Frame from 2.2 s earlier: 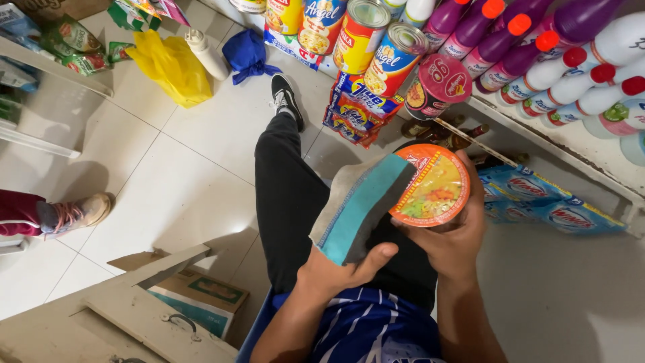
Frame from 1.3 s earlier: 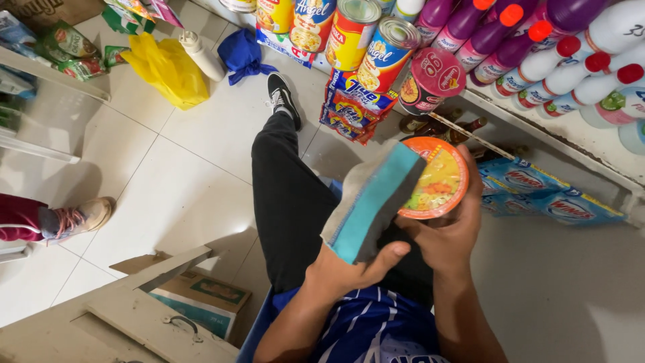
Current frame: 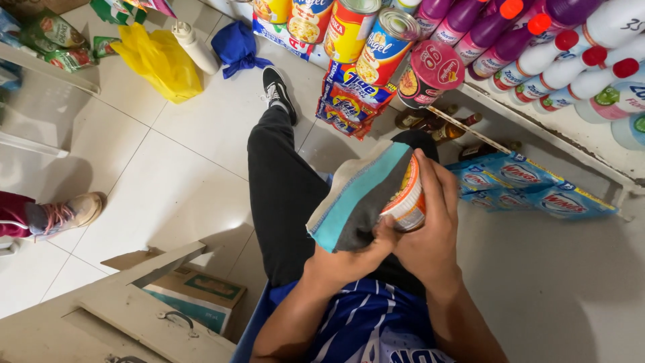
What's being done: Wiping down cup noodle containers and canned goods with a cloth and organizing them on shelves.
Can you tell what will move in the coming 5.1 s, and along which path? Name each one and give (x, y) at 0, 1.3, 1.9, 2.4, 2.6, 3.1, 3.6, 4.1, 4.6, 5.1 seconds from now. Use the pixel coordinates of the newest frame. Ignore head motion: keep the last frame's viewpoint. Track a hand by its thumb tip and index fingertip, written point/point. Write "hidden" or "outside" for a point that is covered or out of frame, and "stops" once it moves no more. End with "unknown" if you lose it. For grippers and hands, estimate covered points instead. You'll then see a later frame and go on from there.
orange-lidded cup noodles: (409, 200) (401, 187) (407, 192) (375, 197) (415, 163) (443, 206) (441, 209) (418, 213) (428, 208) (424, 207)
grey and teal striped cloth: (360, 197) (355, 184) (365, 193) (304, 244) (325, 262) (353, 306) (341, 287) (328, 239) (333, 267) (326, 254)
left hand: (390, 218)/(378, 175) (413, 229)/(388, 141) (419, 252)/(403, 197) (382, 325)/(349, 176) (396, 323)/(371, 217) outside/(418, 262) (396, 327)/(403, 240) (358, 273)/(357, 225) (373, 308)/(362, 237) (358, 289)/(351, 223)
right hand: (378, 216)/(413, 154) (376, 242)/(413, 154) (370, 246)/(407, 153) (344, 232)/(375, 154) (377, 203)/(447, 130) (398, 238)/(487, 176) (407, 240)/(506, 190) (387, 250)/(471, 187) (389, 247)/(470, 180) (387, 245)/(471, 179)

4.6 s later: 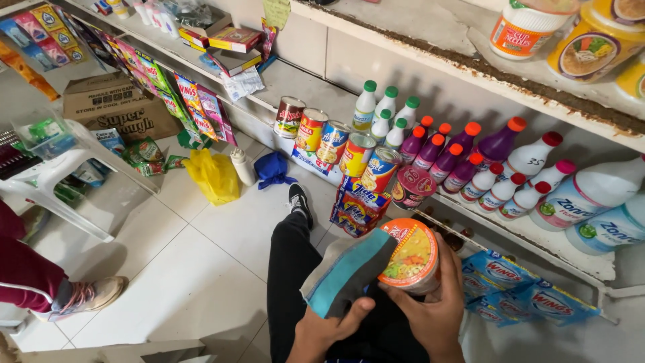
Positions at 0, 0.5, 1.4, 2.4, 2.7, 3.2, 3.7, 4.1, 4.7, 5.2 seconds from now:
grey and teal striped cloth: (348, 272) (343, 268) (353, 264) (355, 264) (352, 261) (353, 260) (354, 259) (354, 257) (354, 258) (363, 260)
left hand: (372, 298)/(366, 257) (363, 289)/(359, 252) (380, 284)/(381, 242) (382, 289)/(374, 245) (374, 279)/(375, 245) (382, 283)/(373, 241) (387, 276)/(381, 237) (387, 274)/(380, 235) (382, 279)/(383, 238) (391, 290)/(387, 246)

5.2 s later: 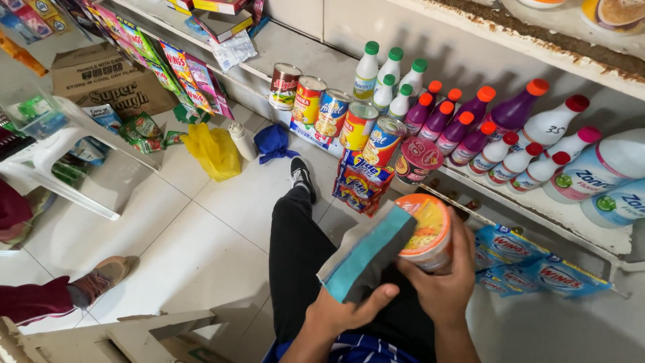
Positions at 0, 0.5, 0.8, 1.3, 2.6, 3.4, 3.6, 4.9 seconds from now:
orange-lidded cup noodles: (425, 231) (420, 237) (406, 249) (415, 243) (418, 237) (415, 247) (414, 240) (422, 232)
grey and teal striped cloth: (365, 252) (368, 256) (356, 246) (358, 252) (348, 250) (368, 255) (360, 251) (363, 255)
left hand: (395, 285)/(392, 236) (406, 298)/(400, 233) (391, 271)/(383, 218) (390, 271)/(390, 226) (379, 271)/(372, 227) (410, 300)/(398, 231) (402, 283)/(393, 224) (398, 296)/(394, 235)
right hand: (398, 262)/(450, 214) (392, 269)/(434, 217) (379, 280)/(424, 225) (390, 273)/(438, 220) (395, 265)/(448, 219) (389, 278)/(423, 221) (383, 273)/(433, 221) (399, 266)/(444, 215)

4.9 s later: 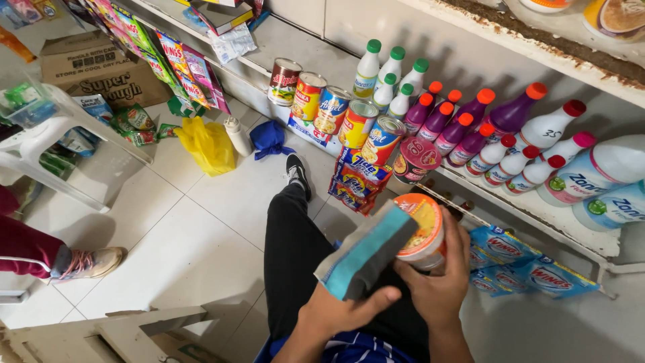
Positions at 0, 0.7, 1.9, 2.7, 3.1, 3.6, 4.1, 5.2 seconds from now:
orange-lidded cup noodles: (421, 230) (421, 232) (419, 234) (418, 236) (420, 242) (403, 256) (404, 243) (405, 244)
grey and teal striped cloth: (365, 251) (360, 253) (365, 259) (360, 259) (367, 267) (351, 265) (348, 262) (350, 259)
left hand: (399, 292)/(396, 231) (395, 281)/(394, 229) (408, 298)/(404, 237) (402, 279)/(394, 231) (409, 304)/(403, 247) (397, 290)/(383, 230) (394, 279)/(380, 227) (402, 288)/(379, 231)
right hand: (397, 263)/(444, 213) (393, 261)/(448, 215) (398, 271)/(433, 217) (396, 268)/(442, 220) (393, 272)/(428, 223) (380, 281)/(407, 230) (383, 272)/(419, 227) (386, 270)/(422, 225)

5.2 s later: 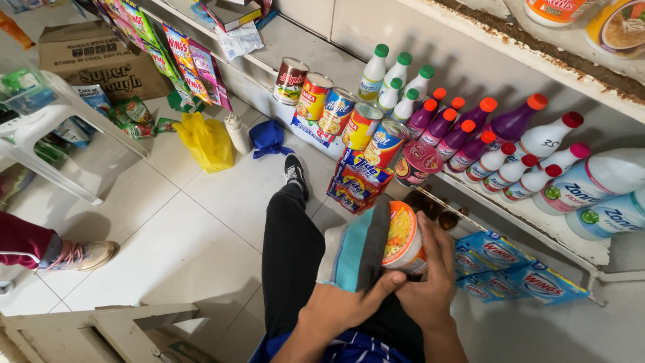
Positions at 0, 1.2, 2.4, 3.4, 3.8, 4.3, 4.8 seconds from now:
orange-lidded cup noodles: (403, 238) (407, 232) (392, 252) (357, 214) (339, 219) (354, 221) (356, 221)
grey and teal striped cloth: (354, 246) (361, 252) (349, 258) (283, 260) (266, 261) (269, 267) (285, 253)
left hand: (404, 274)/(382, 221) (409, 281)/(392, 222) (393, 293)/(385, 236) (322, 272)/(319, 222) (285, 280)/(293, 250) (301, 277)/(313, 234) (309, 267)/(314, 236)
right hand: (383, 263)/(420, 220) (391, 258)/(424, 212) (365, 275)/(396, 216) (339, 255)/(367, 191) (322, 270)/(346, 191) (336, 263)/(364, 196) (337, 263)/(365, 198)

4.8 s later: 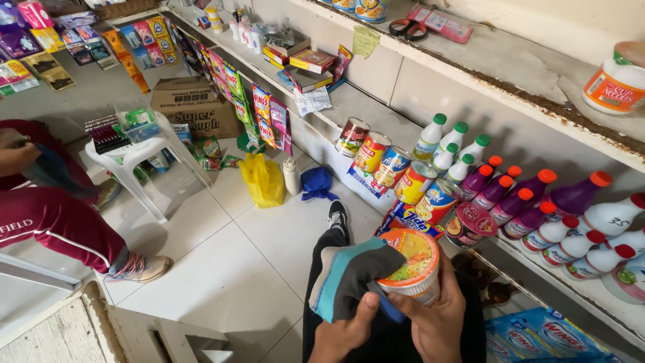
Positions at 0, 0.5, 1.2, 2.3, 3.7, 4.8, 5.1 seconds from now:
orange-lidded cup noodles: (411, 264) (404, 265) (411, 264) (423, 265) (418, 261) (421, 270) (425, 265)
grey and teal striped cloth: (352, 277) (349, 277) (357, 270) (380, 262) (371, 256) (380, 261) (381, 263)
left hand: (373, 292)/(377, 268) (375, 283)/(379, 269) (389, 300)/(380, 256) (420, 314)/(410, 243) (410, 301)/(391, 231) (409, 315)/(401, 256) (408, 315)/(402, 262)
right hand: (390, 299)/(421, 244) (383, 297)/(417, 242) (390, 303)/(424, 238) (392, 294)/(436, 237) (397, 292)/(442, 237) (393, 302)/(433, 241) (401, 299)/(441, 239)

